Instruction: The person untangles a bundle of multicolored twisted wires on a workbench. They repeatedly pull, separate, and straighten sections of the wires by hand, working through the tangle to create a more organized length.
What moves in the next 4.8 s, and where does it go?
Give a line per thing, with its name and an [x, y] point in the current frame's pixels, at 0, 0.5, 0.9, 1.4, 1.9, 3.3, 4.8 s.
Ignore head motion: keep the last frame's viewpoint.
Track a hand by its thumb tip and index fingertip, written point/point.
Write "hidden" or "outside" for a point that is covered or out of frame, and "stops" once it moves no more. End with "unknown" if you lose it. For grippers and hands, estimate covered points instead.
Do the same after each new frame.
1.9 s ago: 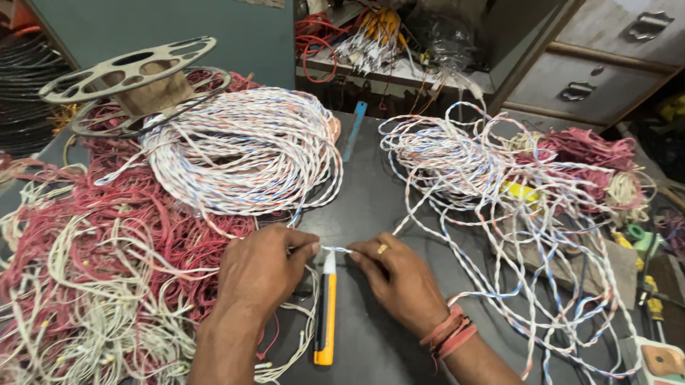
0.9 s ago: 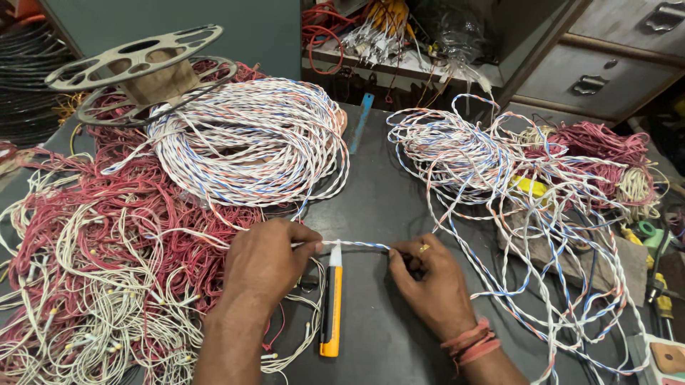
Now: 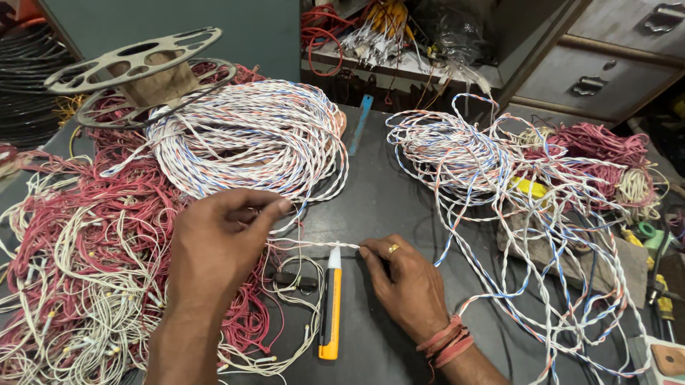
white twisted wire with blue and orange stripes: [326, 245] [327, 246] [342, 246] [346, 242] [355, 241] [337, 242] [342, 251]
left hand: [282, 208]/[277, 200] [252, 205]/[239, 201] [307, 269]/[293, 267] [306, 264]/[291, 261] [311, 270]/[294, 269] [303, 264]/[295, 263] [340, 279]/[332, 280]
right hand: [365, 254]/[364, 248] [369, 257]/[370, 250] [381, 260]/[381, 252] [390, 258]/[390, 251] [399, 256]/[399, 250] [353, 246]/[357, 243] [355, 262]/[353, 259]

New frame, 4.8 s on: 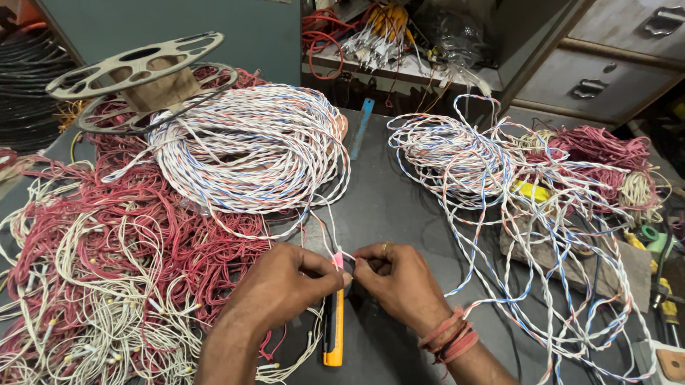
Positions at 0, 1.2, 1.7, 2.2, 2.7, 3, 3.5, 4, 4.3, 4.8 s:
white twisted wire with blue and orange stripes: [345, 255] [378, 264] [383, 264] [386, 254] [376, 253] [372, 254] [367, 257] [381, 252] [369, 256] [381, 250]
left hand: [343, 283]/[335, 283] [400, 320]/[390, 311] [409, 319]/[398, 314] [412, 299]/[404, 295] [352, 245]/[353, 244] [347, 242]/[353, 245] [344, 242]/[340, 237] [333, 250]/[320, 255] [294, 236]/[286, 262] [290, 234]/[283, 263]
right hand: [358, 265]/[356, 262] [374, 270]/[373, 265] [379, 272]/[378, 267] [387, 256]/[384, 255] [402, 242]/[394, 230] [384, 258]/[384, 238] [385, 269]/[384, 263] [395, 263]/[393, 255] [385, 265]/[386, 258] [394, 260]/[395, 252]

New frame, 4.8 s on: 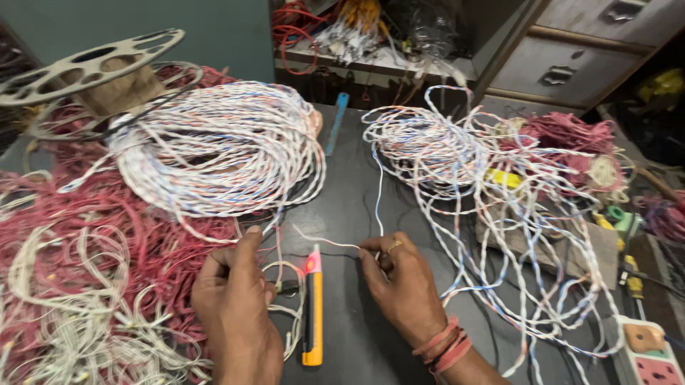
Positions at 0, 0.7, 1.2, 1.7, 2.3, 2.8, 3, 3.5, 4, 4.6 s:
white twisted wire with blue and orange stripes: [348, 246] [351, 248] [349, 240] [350, 247] [350, 237] [346, 249] [344, 250] [336, 256] [311, 250] [299, 221]
left hand: [250, 235]/[244, 265] [331, 245]/[336, 245] [332, 242]/[339, 248] [333, 237]/[344, 243] [328, 231]/[335, 232] [327, 228]/[334, 234] [323, 225]/[332, 233] [311, 229]/[320, 233] [305, 216]/[309, 230] [343, 220]/[345, 233]
right hand: [360, 255]/[362, 247] [355, 259]/[353, 253] [367, 250]/[363, 239] [368, 245]/[368, 240] [375, 241]/[376, 232] outside/[684, 285] [682, 371]/[684, 360] [632, 345]/[638, 329] outside outside

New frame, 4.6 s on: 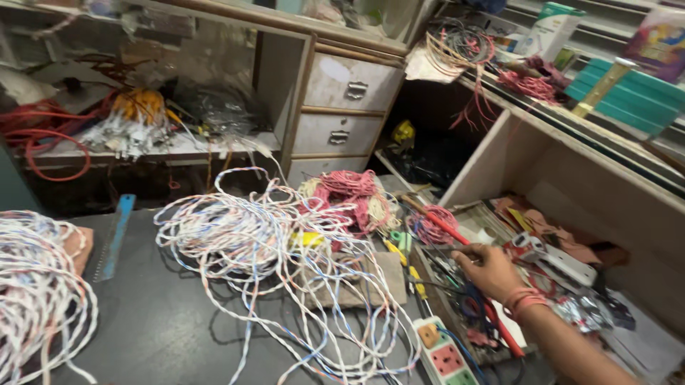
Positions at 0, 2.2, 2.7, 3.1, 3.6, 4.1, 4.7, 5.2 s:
white twisted wire with blue and orange stripes: [80, 371] hidden hidden hidden outside outside [122, 381] outside
thin dark blue wire: [449, 287] [403, 233] [395, 237] [398, 228] [436, 175] [298, 296] [323, 269] outside
right hand: [456, 256]/[459, 253] [401, 223]/[404, 223] [388, 239]/[407, 226] [395, 237]/[391, 247] [462, 203]/[448, 197] [345, 293]/[334, 286] [365, 280]/[355, 273] outside

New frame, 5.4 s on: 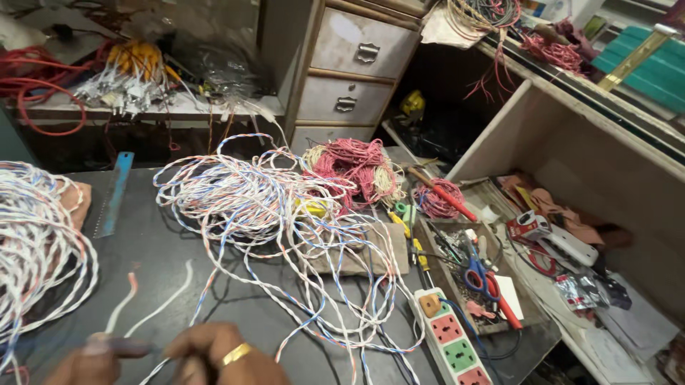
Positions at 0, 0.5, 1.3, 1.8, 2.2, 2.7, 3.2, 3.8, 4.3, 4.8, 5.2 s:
white twisted wire with blue and orange stripes: [120, 334] [208, 320] [213, 320] [214, 321] [217, 320] [216, 319] [202, 319] stops
thin dark blue wire: [158, 351] [336, 238] [314, 267] [309, 273] [309, 270] [311, 269] [320, 269] [316, 268] stops
left hand: [111, 343]/[135, 340] [205, 329]/[218, 315] [209, 337]/[218, 318] [209, 339]/[218, 320] [213, 339]/[221, 320] [214, 336]/[221, 321] [196, 333]/[216, 326] stops
right hand: [198, 345]/[189, 339] [364, 271]/[357, 255] [344, 282]/[343, 270] [341, 288]/[338, 278] [342, 283]/[339, 271] [342, 284]/[341, 273] [345, 282]/[346, 273] [341, 279]/[348, 275] [333, 279]/[336, 268] [337, 281]/[344, 275] [338, 282]/[346, 275]

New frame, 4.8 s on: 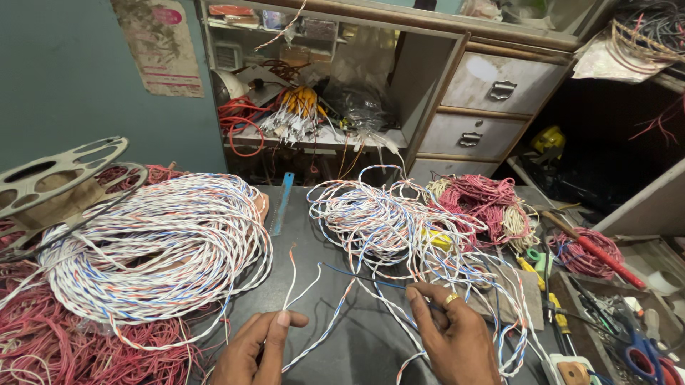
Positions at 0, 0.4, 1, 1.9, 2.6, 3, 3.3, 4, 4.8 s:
white twisted wire with blue and orange stripes: [287, 308] [286, 307] [288, 307] [295, 311] [296, 312] [289, 307] [235, 293] [231, 296] [223, 300]
thin dark blue wire: [387, 282] [387, 282] [398, 277] [381, 279] [381, 279] [398, 277] [384, 276] [448, 266] [435, 264]
left hand: [284, 318]/[296, 317] [282, 319]/[297, 317] [283, 318]/[297, 318] [292, 322]/[305, 322] [296, 321]/[305, 323] [285, 318]/[297, 321] [235, 306]/[259, 313] [229, 306]/[248, 308] [230, 301]/[233, 290]
right hand: [410, 296]/[416, 292] [411, 297]/[417, 292] [418, 294]/[419, 285] [411, 299]/[409, 288] [410, 299]/[408, 287] [420, 289]/[418, 280] [404, 304]/[401, 291] [468, 289]/[465, 271] [456, 287]/[463, 283]

